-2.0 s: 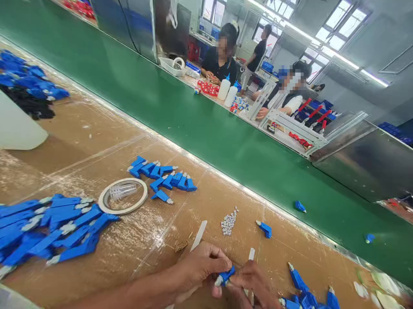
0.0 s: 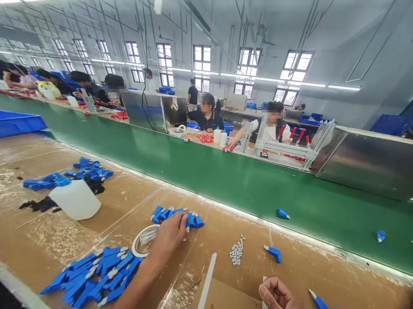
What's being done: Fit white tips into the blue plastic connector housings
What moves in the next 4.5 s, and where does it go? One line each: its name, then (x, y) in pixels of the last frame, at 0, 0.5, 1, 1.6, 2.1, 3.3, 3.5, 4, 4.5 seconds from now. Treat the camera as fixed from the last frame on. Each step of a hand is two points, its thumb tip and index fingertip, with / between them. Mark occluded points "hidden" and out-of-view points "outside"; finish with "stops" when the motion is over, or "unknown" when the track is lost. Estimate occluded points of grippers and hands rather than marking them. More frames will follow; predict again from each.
blue connector housing: (283, 214) (283, 214) (254, 218) (225, 263) (224, 266) (225, 276) (223, 276) (221, 271) (223, 265)
blue connector housing: (274, 253) (274, 253) (274, 253) (274, 253) (296, 297) outside stops
left hand: (185, 217)/(188, 220) (231, 255)/(231, 262) unknown

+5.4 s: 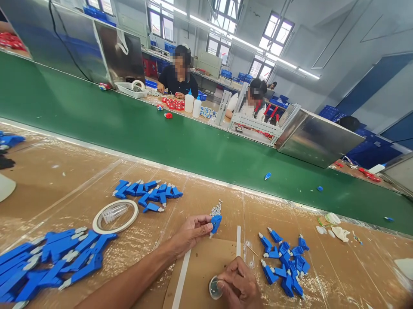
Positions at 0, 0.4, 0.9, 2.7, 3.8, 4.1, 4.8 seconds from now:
blue connector housing: (215, 224) (216, 230) (220, 237) (218, 240) (216, 229) stops
thin wooden stick: hidden (222, 281) (234, 239) hidden hidden hidden hidden
small white tip: hidden hidden hidden hidden (224, 206) (224, 235) (222, 235)
left hand: (215, 226)/(216, 226) (216, 230)/(220, 222) (222, 233)/(225, 234) (219, 237)/(224, 234) (215, 226)/(220, 224) (214, 224)/(219, 220) (216, 225)/(220, 224)
right hand: (219, 282)/(213, 287) (229, 270)/(225, 280) (242, 237)/(234, 240) unknown

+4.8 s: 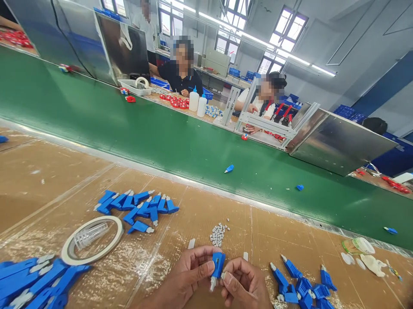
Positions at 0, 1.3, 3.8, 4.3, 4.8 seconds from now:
blue connector housing: (217, 267) (216, 280) hidden hidden hidden
blue connector housing: (229, 169) (229, 169) hidden (242, 302) hidden
blue connector housing: (299, 187) (299, 187) (275, 180) (323, 284) hidden
left hand: (215, 263)/(222, 256) (219, 270)/(217, 277) unknown
right hand: (225, 276)/(221, 283) (218, 288)/(225, 290) (266, 181)/(268, 178) (291, 268)/(295, 268) (321, 281)/(303, 273)

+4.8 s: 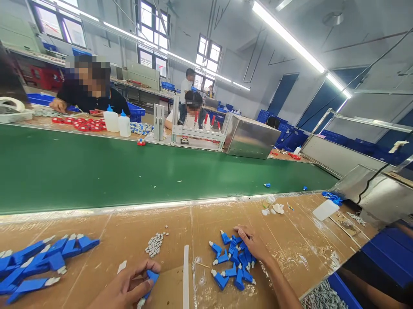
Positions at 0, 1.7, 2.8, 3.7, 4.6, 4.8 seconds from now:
blue connector housing: hidden (131, 257) (130, 259) (128, 261) (140, 250) (140, 250)
thin wooden stick: hidden hidden outside outside (163, 262) (164, 262)
right hand: (239, 226)/(233, 229) (161, 257)/(152, 255) outside (157, 303)/outside (172, 260)/(166, 261) (172, 262)/(165, 262)

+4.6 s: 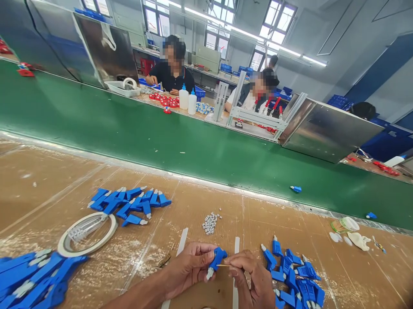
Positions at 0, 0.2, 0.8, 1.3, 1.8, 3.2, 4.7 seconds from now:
blue connector housing: (216, 260) (217, 260) (217, 264) (216, 264) (218, 265) (216, 247) (215, 255)
thin wooden stick: (224, 266) (224, 265) (221, 272) (225, 306) hidden hidden hidden
small white tip: hidden hidden hidden hidden hidden (224, 253) (219, 260)
left hand: (218, 254)/(222, 263) (218, 255)/(223, 263) (218, 257)/(223, 265) (216, 260)/(224, 260) (216, 261)/(225, 259) (211, 246)/(220, 239) (211, 258)/(215, 245)
right hand: (234, 270)/(227, 267) (232, 270)/(225, 267) (222, 289)/(221, 278) (244, 296)/(233, 295) unknown

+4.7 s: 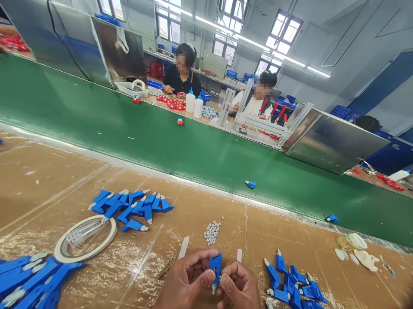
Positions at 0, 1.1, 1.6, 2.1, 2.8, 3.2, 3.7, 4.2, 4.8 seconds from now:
blue connector housing: (216, 269) (153, 205) (155, 221) stops
blue connector housing: (251, 185) (251, 185) (243, 184) (244, 201) (209, 290) (205, 293) (210, 307) (217, 292) (215, 292)
thin wooden stick: hidden hidden hidden hidden hidden hidden outside (225, 290) (220, 295)
left hand: (212, 273)/(216, 257) (159, 216)/(170, 209) (239, 187)/(238, 180) (238, 196)/(236, 194) (209, 256)/(212, 244) (208, 258)/(212, 247) (212, 270)/(218, 260) (214, 274)/(221, 267) (215, 276)/(222, 270)

